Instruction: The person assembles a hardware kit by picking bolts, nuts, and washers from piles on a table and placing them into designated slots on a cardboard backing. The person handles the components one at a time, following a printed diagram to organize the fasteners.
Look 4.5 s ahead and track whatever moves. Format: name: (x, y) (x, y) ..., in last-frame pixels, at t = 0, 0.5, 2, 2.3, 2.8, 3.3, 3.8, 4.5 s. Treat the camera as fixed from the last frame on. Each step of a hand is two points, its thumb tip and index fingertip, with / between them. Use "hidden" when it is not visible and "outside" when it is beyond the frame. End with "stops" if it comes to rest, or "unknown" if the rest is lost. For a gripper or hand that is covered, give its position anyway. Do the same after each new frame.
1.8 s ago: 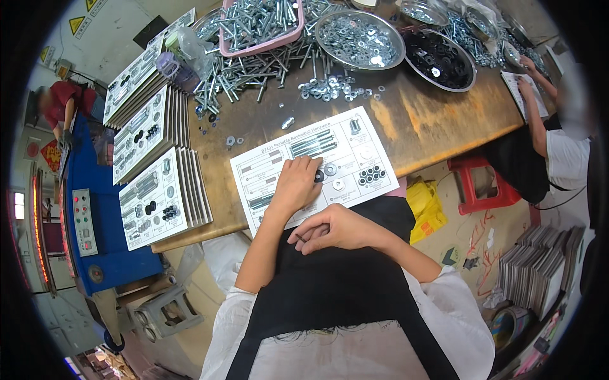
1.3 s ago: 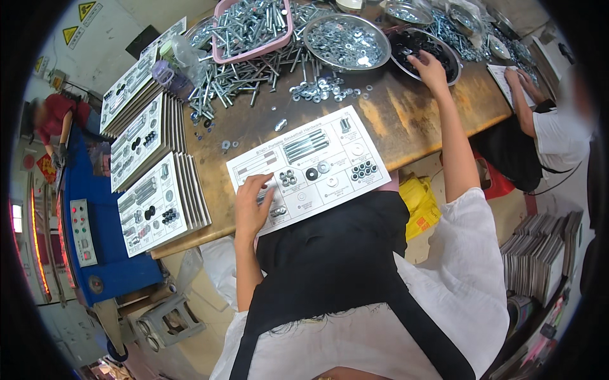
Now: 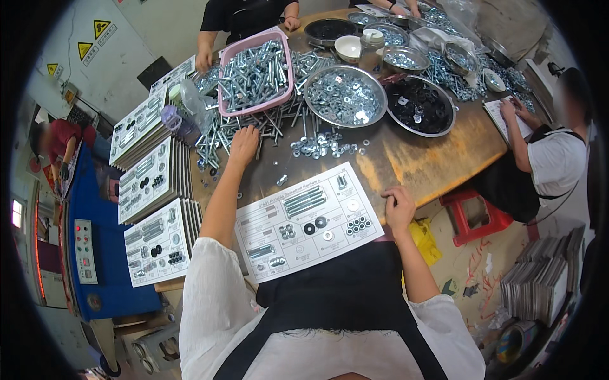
bunch of long silver bolts: hidden (262, 134) (240, 231) (236, 218) (257, 217) (259, 215) stops
long silver bolt: hidden hidden (294, 213) (309, 203) (272, 206) (260, 208) (261, 211) (264, 218)
left hand: (258, 139)/(255, 134) (263, 138)/(263, 141) (227, 226)/(239, 223) (226, 218)/(235, 212) (253, 220)/(253, 214) (249, 219)/(249, 212) (256, 227)/(255, 212) (254, 224)/(256, 210)
right hand: (392, 196)/(388, 195) (393, 196)/(389, 196) (301, 207)/(294, 202) (315, 212)/(315, 204) (287, 209)/(286, 201) (270, 200)/(272, 197) (281, 200)/(281, 200) (285, 202)/(282, 200)

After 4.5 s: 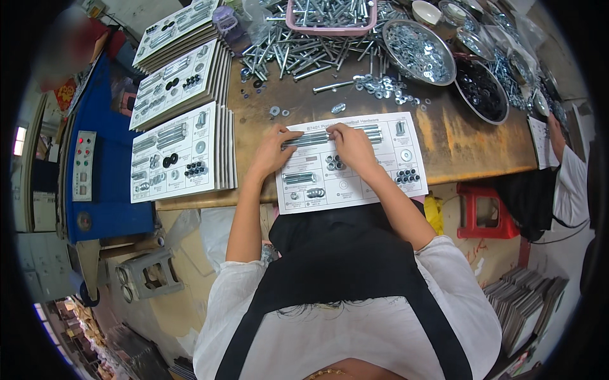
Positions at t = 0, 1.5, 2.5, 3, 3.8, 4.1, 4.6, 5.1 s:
long silver bolt: (306, 143) (293, 149) (299, 160) stops
left hand: (293, 148)/(299, 134) (265, 165)/(268, 163) (274, 166)/(276, 158) (274, 162)/(275, 157) (274, 164)/(276, 160) (273, 165)/(275, 160) stops
right hand: (335, 131)/(331, 130) (303, 147)/(305, 144) (358, 239)/(331, 243) (447, 346)/(452, 352) (406, 42)/(411, 35) (382, 49)/(398, 46) (374, 52)/(383, 46) (379, 46)/(389, 60)

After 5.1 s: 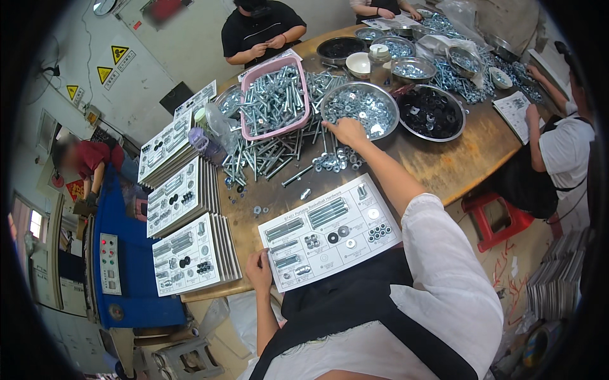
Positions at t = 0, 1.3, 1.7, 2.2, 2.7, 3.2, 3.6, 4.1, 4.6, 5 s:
handful of silver washers: hidden (369, 115) (376, 130) (324, 219) (333, 220) (335, 220) (328, 222) (330, 228) (327, 228) (332, 225)
left hand: (265, 252)/(267, 249) (264, 252)/(266, 250) (265, 251)/(267, 250) (320, 230)/(308, 231) (308, 228)/(305, 228) (328, 227)/(319, 226) (328, 229)/(317, 226) (326, 235)/(319, 231) (313, 227)/(310, 220) (320, 221)/(319, 214)
right hand: (329, 120)/(345, 128) (371, 106)/(368, 102) (376, 124)/(367, 117) (328, 202)/(314, 195) (332, 208)/(333, 209) (334, 206)/(328, 203) (330, 206)/(318, 201) (332, 210)/(319, 205) (327, 210)/(315, 205) (333, 204)/(327, 207)

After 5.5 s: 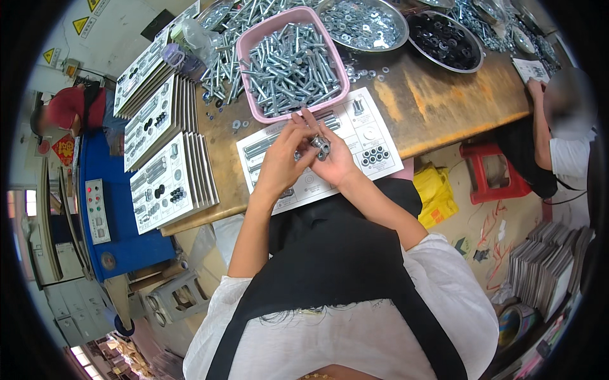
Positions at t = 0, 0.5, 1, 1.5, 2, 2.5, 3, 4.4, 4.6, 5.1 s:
handful of silver washers: (320, 146) (316, 149) (319, 169) (304, 211) (298, 221) (308, 206) (305, 207) (309, 214) (311, 201) (309, 202)
left hand: (317, 152)/(315, 134) (310, 155)/(309, 129) (285, 177)/(275, 152) (296, 231)/(307, 201) (288, 237)/(297, 216) (295, 216)/(288, 204) (292, 212)/(280, 204) (289, 175)/(290, 172) (281, 204)/(277, 190) (296, 211)/(283, 196)
right hand: (323, 120)/(303, 110) (314, 127)/(296, 117) (311, 153)/(297, 157) (302, 224)/(311, 223) (291, 236)/(291, 234) (296, 218)/(295, 209) (294, 220)/(289, 206) (298, 231)/(293, 225) (295, 217)/(292, 209) (293, 218)/(289, 202)

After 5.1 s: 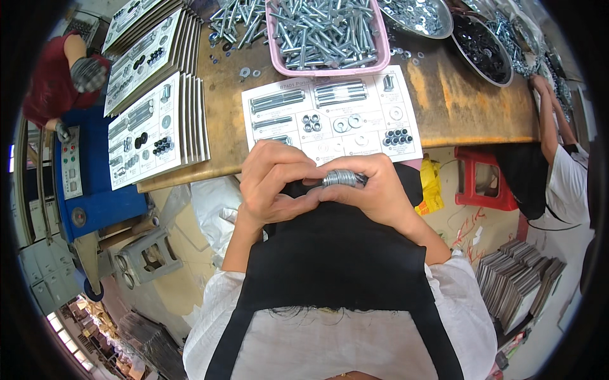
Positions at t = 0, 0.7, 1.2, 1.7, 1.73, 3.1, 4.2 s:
handful of silver washers: (343, 179) (330, 194) (324, 201) (340, 172) (339, 172) (323, 211) (335, 185)
small silver washer: hidden (302, 152) (337, 146) stops
left hand: (322, 186)/(318, 166) (303, 163)/(301, 144) (328, 156)/(328, 143) (316, 183)/(321, 163) (316, 183)/(321, 163) (313, 158)/(313, 147) (324, 193)/(319, 173)
right hand: (319, 194)/(315, 173) (311, 216)/(302, 203) (308, 225)/(297, 212) (319, 188)/(313, 175) (318, 188)/(313, 174) (309, 235)/(299, 222) (313, 204)/(308, 183)

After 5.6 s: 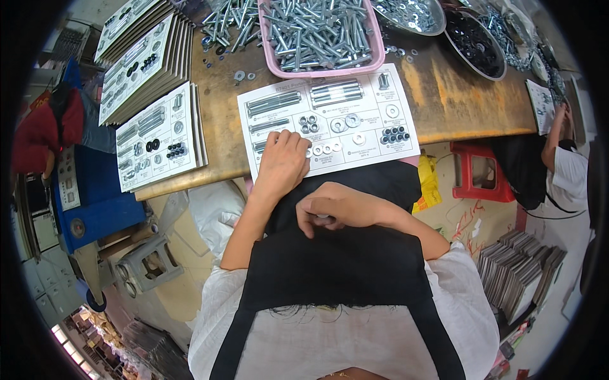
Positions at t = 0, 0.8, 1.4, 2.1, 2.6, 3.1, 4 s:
left hand: (305, 159)/(307, 146) (247, 176)/(246, 159) (240, 174)/(240, 156) (254, 108)/(250, 99) (319, 73)/(303, 68) (320, 72)/(306, 63) (249, 169)/(244, 151)
right hand: (303, 206)/(314, 232) (416, 106)/(406, 96) (417, 115)/(408, 106) (422, 108)/(412, 102) (417, 109)/(407, 102) (417, 107)/(407, 101) (405, 95)/(403, 102)

